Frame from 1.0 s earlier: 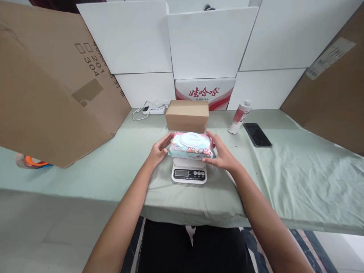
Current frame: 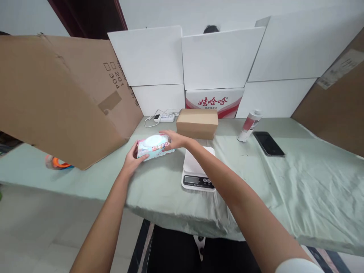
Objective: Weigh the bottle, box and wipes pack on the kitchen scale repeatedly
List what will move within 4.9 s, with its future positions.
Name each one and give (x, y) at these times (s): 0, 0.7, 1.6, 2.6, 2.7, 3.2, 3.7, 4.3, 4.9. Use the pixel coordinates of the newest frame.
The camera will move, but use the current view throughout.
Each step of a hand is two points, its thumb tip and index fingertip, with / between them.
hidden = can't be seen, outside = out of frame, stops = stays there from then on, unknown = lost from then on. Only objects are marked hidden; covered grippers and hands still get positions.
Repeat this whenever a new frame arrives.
pink and blue wipes pack: (154, 146) (160, 145) (160, 145) (161, 145) (161, 145) (161, 145) (161, 145) (159, 145) (162, 141)
white bottle with red label: (249, 126) hidden (203, 141) (203, 118) (205, 115) (241, 125) stops
left hand: (152, 153)/(139, 140) (158, 152)/(141, 138) (159, 153)/(140, 138) (154, 150)/(139, 137) (154, 150)/(139, 137) (154, 151)/(140, 138) (159, 156)/(142, 138) (158, 154)/(143, 137) (159, 151)/(144, 133)

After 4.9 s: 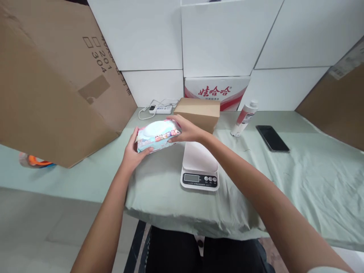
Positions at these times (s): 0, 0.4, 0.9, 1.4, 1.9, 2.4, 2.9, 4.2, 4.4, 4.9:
pink and blue wipes pack: (158, 135) (202, 146) (200, 149) (200, 148) (200, 147) (149, 148) stops
small brown cardboard box: (197, 114) (197, 114) (197, 114) (197, 114) (197, 114) (197, 114) (197, 114) (206, 119) (206, 138) (204, 141)
left hand: (155, 147)/(138, 126) (192, 158)/(184, 127) (176, 160)/(174, 130) (183, 163)/(177, 132) (186, 160)/(180, 132) (144, 160)/(128, 137) (142, 160)/(121, 143) (176, 124)/(177, 120) (177, 144)/(178, 139) (172, 152)/(175, 150)
right hand: (169, 143)/(165, 120) (209, 160)/(214, 132) (230, 153)/(233, 128) (215, 165)/(217, 135) (211, 161)/(215, 135) (169, 152)/(159, 125) (185, 131)/(180, 116) (226, 142)/(246, 112) (229, 156)/(241, 128) (236, 156)/(241, 131)

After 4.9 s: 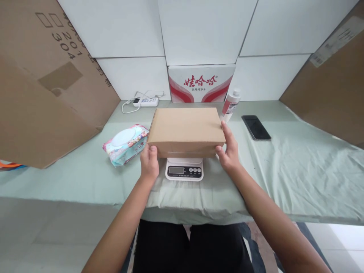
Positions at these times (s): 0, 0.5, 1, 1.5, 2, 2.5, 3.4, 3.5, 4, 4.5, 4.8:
white bottle with red label: (230, 105) (230, 105) (230, 105) (230, 105) (230, 105) (230, 105) (189, 128) stops
small brown cardboard box: (186, 132) (186, 132) (186, 132) (192, 125) (185, 107) stops
left hand: (153, 145)/(159, 144) (140, 146)/(146, 130) (138, 145)/(146, 130) (155, 127)/(163, 126) (166, 111)/(165, 104) (132, 121)/(121, 107) (108, 147)/(95, 136) (106, 147)/(93, 136) (95, 149)/(92, 143) (99, 147)/(97, 142) (100, 147)/(98, 142)
right hand: (216, 146)/(221, 120) (232, 143)/(230, 121) (233, 140)/(226, 128) (222, 138)/(225, 115) (200, 114)/(202, 104) (230, 103)/(249, 92) (178, 142)/(188, 137) (177, 143)/(186, 138) (236, 115)/(229, 124) (222, 123)/(233, 135) (198, 136)/(200, 130)

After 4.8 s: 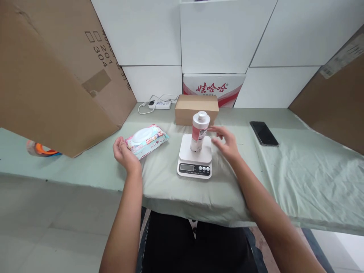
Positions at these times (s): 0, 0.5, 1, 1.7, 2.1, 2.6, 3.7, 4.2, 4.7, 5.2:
pink and blue wipes pack: (146, 141) (146, 141) (146, 141) (145, 141) (159, 131) (195, 140) (196, 140) (189, 131) (156, 123) (159, 124)
white bottle with red label: (199, 131) (240, 114) stops
left hand: (122, 141)/(120, 137) (124, 142)/(120, 137) (124, 141)/(123, 138) (142, 156)/(129, 134) (150, 145)/(143, 120) (181, 154)/(182, 125) (181, 155)/(180, 125) (175, 145)/(173, 118) (151, 132)/(142, 114) (150, 113)/(145, 104)
right hand: (209, 136)/(211, 132) (227, 126)/(233, 123) (232, 126)/(244, 118) (161, 149)/(148, 123) (170, 136)/(164, 112) (200, 151)/(207, 132) (204, 156)/(207, 129) (198, 145)/(199, 119) (165, 130)/(161, 112) (213, 105)/(216, 99)

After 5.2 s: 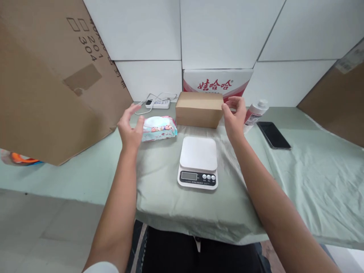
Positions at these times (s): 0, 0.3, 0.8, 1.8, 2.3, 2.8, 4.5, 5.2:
small brown cardboard box: (200, 109) (200, 109) (215, 114) (206, 138) (205, 95) (204, 109) stops
left hand: (146, 115)/(140, 103) (185, 104)/(180, 105) (179, 131)/(171, 112) (166, 153)/(161, 138) (180, 107)/(180, 101) (188, 114)/(182, 104) (120, 124)/(122, 125) (116, 126)/(124, 129)
right hand: (218, 104)/(222, 97) (215, 113)/(225, 105) (237, 135)/(259, 106) (243, 160)/(257, 133) (226, 107)/(236, 89) (222, 114)/(227, 102) (232, 131)/(236, 115) (235, 126)/(234, 132)

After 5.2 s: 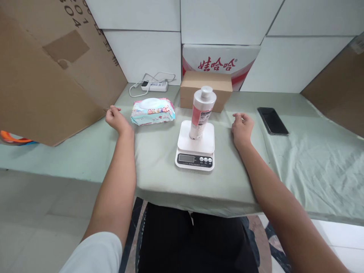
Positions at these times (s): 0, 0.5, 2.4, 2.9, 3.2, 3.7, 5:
pink and blue wipes pack: (152, 111) (152, 111) (152, 111) (153, 110) (158, 108) (203, 127) (199, 130)
left hand: (111, 108)/(120, 111) (113, 107)/(122, 112) (122, 101)/(132, 110) (132, 98)/(137, 100) (132, 94)/(142, 96) (183, 133)/(190, 110) (169, 114)/(178, 112)
right hand: (236, 109)/(233, 117) (237, 110)/(242, 124) (246, 106)/(269, 95) (165, 124)/(160, 97) (166, 119)/(166, 94) (212, 144)/(225, 110) (209, 143)/(220, 116)

